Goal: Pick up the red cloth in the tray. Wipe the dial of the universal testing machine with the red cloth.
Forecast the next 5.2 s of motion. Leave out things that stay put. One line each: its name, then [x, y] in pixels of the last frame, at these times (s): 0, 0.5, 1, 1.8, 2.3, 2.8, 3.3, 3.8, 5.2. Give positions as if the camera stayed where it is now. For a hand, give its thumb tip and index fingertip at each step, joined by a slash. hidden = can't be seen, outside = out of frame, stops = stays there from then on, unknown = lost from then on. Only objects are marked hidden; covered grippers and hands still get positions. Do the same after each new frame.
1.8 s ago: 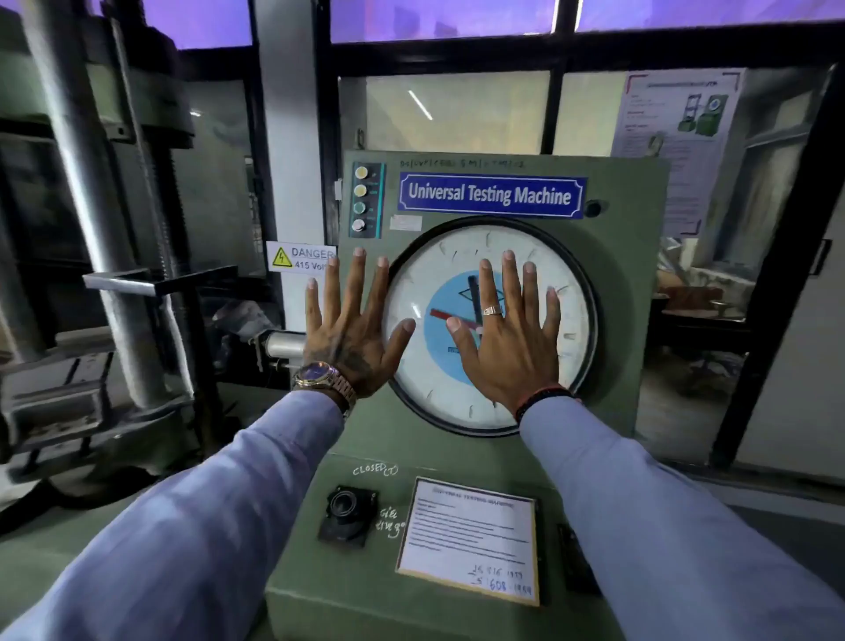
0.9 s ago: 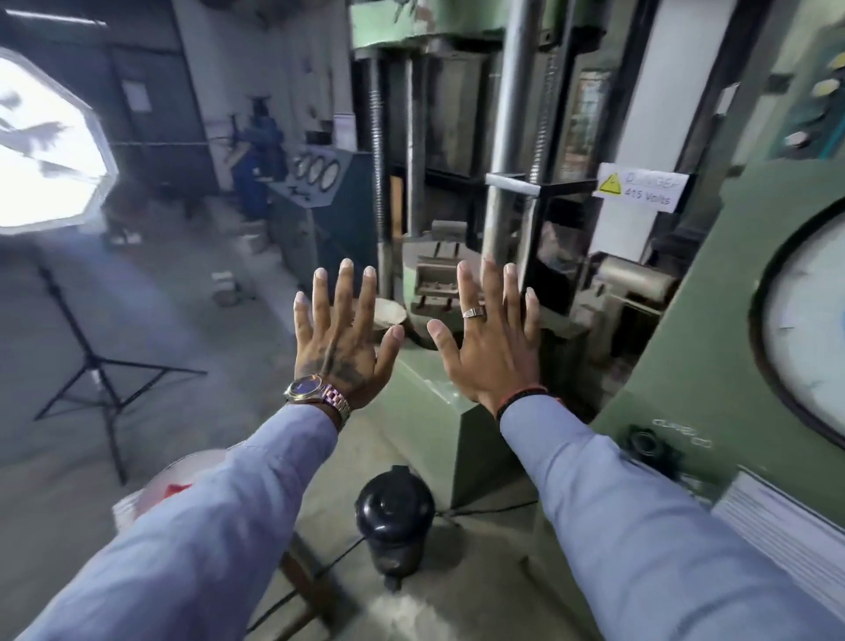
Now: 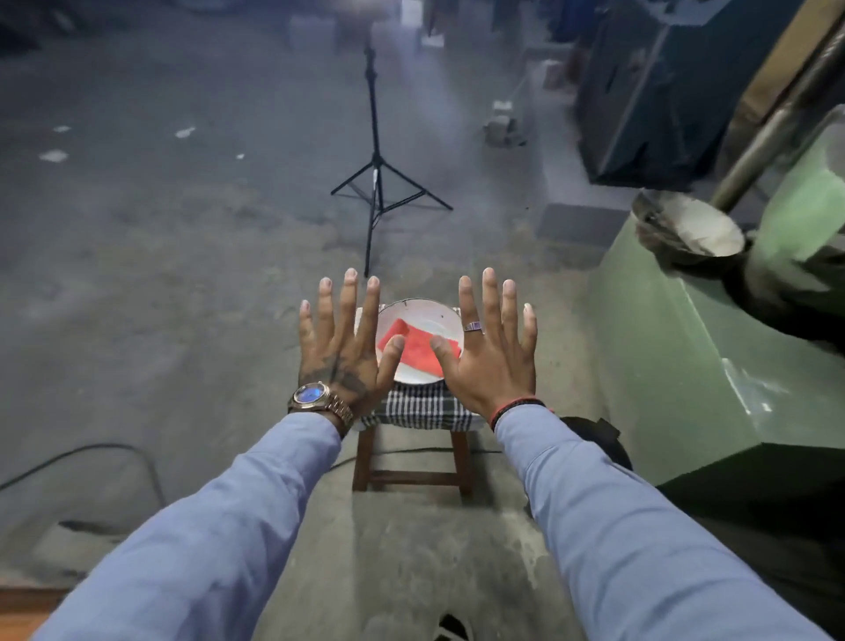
red cloth: [419, 348] [419, 348] [419, 348] [389, 300] [383, 284] [385, 235] [401, 212] [401, 163] hidden
left hand: [394, 336]/[367, 282] [383, 341]/[360, 303] [387, 338]/[367, 307] [384, 330]/[364, 300] [380, 325]/[360, 297] [375, 294]/[350, 265] [381, 256]/[356, 224] [386, 228]/[362, 190] unknown
right hand: [437, 334]/[470, 279] [401, 349]/[420, 306] [393, 346]/[403, 320] [400, 357]/[418, 336] [398, 335]/[406, 335] [425, 287]/[411, 283] [438, 274]/[431, 266] [436, 233]/[447, 228] unknown

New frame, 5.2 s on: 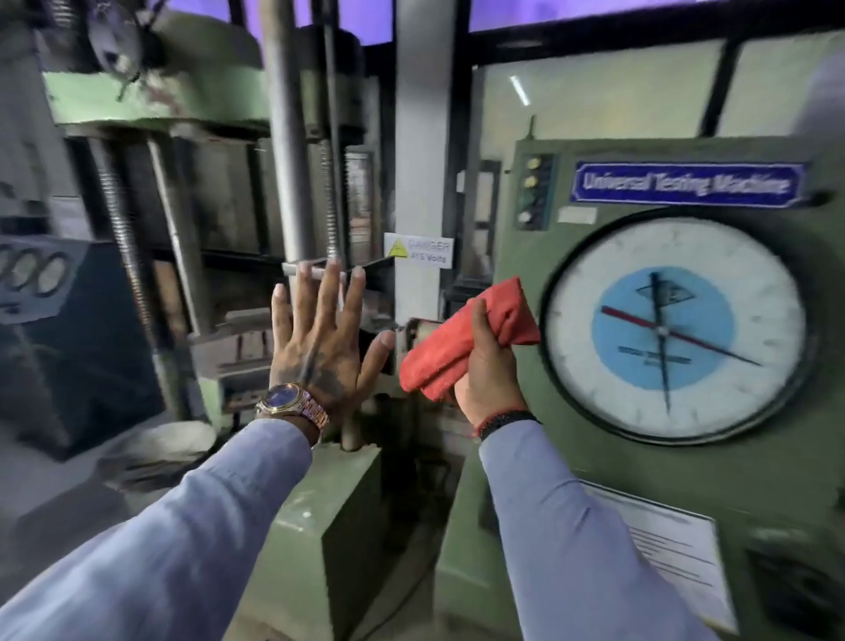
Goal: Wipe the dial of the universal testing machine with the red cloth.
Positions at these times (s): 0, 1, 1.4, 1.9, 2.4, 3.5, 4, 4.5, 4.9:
red cloth: [465, 338] [811, 293] [785, 281] [748, 283] [739, 288] [669, 258] [727, 253] [732, 259] [669, 264]
left hand: [385, 332]/[352, 273] [675, 293]/[646, 242] [670, 289]/[646, 243] [643, 284]/[622, 247] [643, 281]/[623, 245] [611, 293]/[587, 257] [616, 291]/[587, 257] [623, 282]/[598, 244] [619, 285]/[595, 248]
right hand: [469, 301]/[459, 312] [782, 299]/outside [764, 295]/[817, 235] [737, 295]/[779, 247] [682, 269]/[746, 250] [609, 259]/[630, 226] [683, 243]/[710, 214] [673, 244]/[703, 216] [625, 267]/[639, 235]

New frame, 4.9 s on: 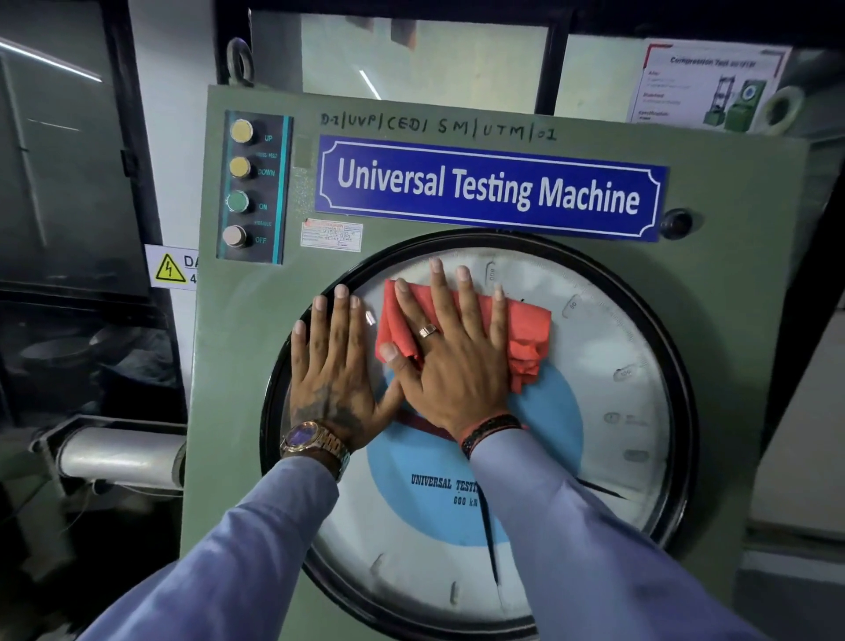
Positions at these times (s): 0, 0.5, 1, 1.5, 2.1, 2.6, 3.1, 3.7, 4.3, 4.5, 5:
red cloth: [467, 333] [589, 341] [456, 321] [535, 316] [486, 306] [485, 311] [541, 315] [596, 302] [484, 328] [499, 337] [499, 328]
left hand: [395, 368]/[348, 301] [400, 366]/[345, 299] [370, 372]/[318, 302] [382, 359]/[323, 293] [379, 361]/[321, 301] [385, 353]/[320, 296] stops
right hand: [396, 339]/[417, 278] [515, 309]/[567, 266] [363, 321]/[394, 259] [465, 311]/[492, 252] [405, 304]/[427, 244] [424, 312]/[435, 256] [467, 301]/[487, 247] [550, 273]/[585, 225] [419, 332]/[413, 289] [443, 329]/[435, 302] [438, 328]/[437, 280]

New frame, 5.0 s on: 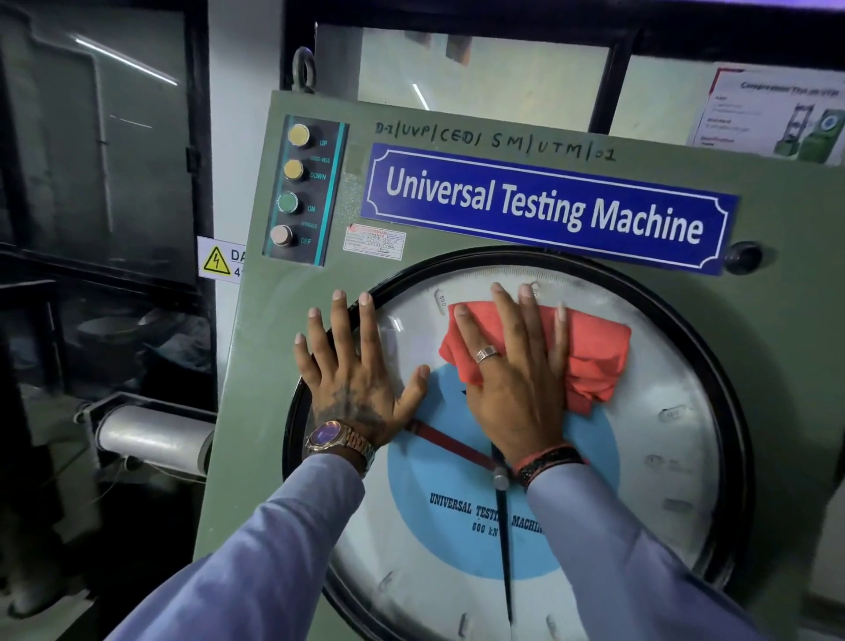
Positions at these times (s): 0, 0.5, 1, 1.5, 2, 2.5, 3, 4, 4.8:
red cloth: [537, 353] [516, 351] [674, 356] [549, 270] [408, 288] [657, 303] [652, 369] [574, 330] [561, 342]
left hand: [420, 363]/[358, 302] [419, 363]/[358, 302] [419, 364]/[359, 303] [417, 366]/[358, 302] [387, 394]/[317, 340] [396, 386]/[316, 337] [397, 384]/[316, 336] [435, 375]/[392, 307] [435, 380]/[394, 313]
right hand: [473, 346]/[476, 297] [423, 357]/[463, 291] [608, 318]/[673, 275] [469, 242]/[495, 235] [336, 291]/[378, 285] [597, 262]/[618, 244] [568, 353]/[598, 300] [496, 318]/[525, 261] [499, 333]/[523, 280]

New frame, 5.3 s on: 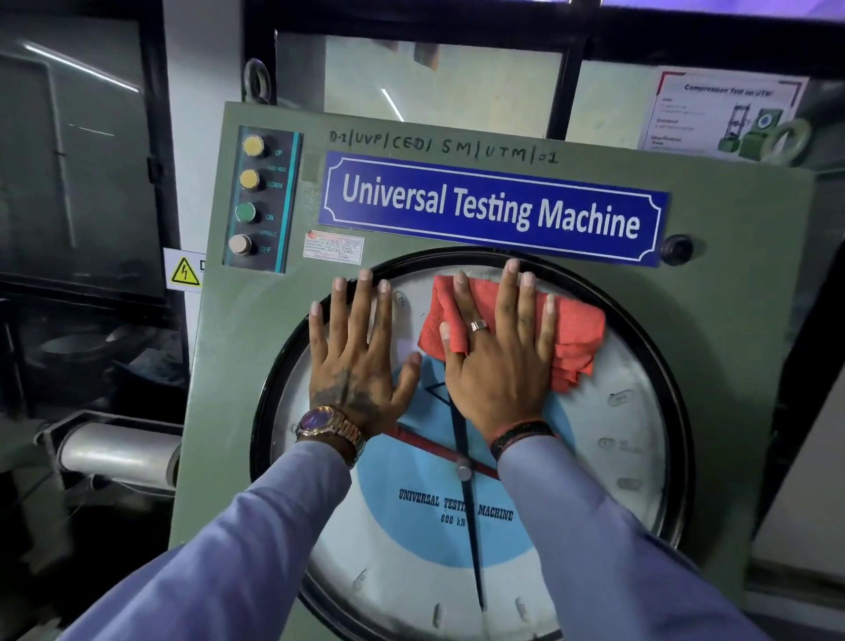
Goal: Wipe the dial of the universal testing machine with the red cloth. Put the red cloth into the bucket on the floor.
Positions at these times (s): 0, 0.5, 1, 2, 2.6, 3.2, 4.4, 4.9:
red cloth: [514, 330] [563, 369] [567, 372] [617, 372] [444, 271] [398, 301] [364, 218] [267, 149]
left hand: [410, 350]/[376, 284] [411, 349]/[381, 287] [412, 351]/[380, 287] [392, 372]/[342, 306] [339, 416]/[277, 354] [341, 395]/[279, 327] [264, 353]/[191, 250] outside
right hand: [453, 320]/[469, 270] [506, 352]/[527, 301] [511, 356]/[533, 308] [571, 347]/[612, 306] [378, 250]/[396, 229] [352, 321]/[357, 255] [333, 222]/[375, 165] [249, 163]/[256, 38]

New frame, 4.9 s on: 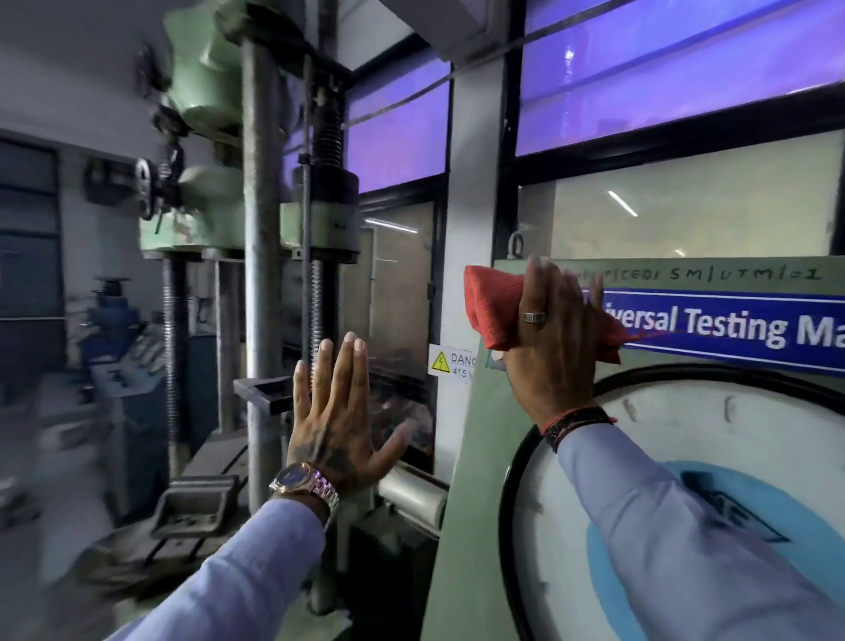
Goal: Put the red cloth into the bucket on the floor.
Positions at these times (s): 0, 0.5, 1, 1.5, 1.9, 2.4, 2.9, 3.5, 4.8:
red cloth: [535, 312] [262, 410] [8, 511] outside outside outside outside outside outside
left hand: [398, 430]/[349, 346] [91, 434]/outside outside outside outside outside outside outside outside
right hand: [523, 319]/[534, 259] [301, 345]/[254, 354] outside outside outside outside outside outside outside

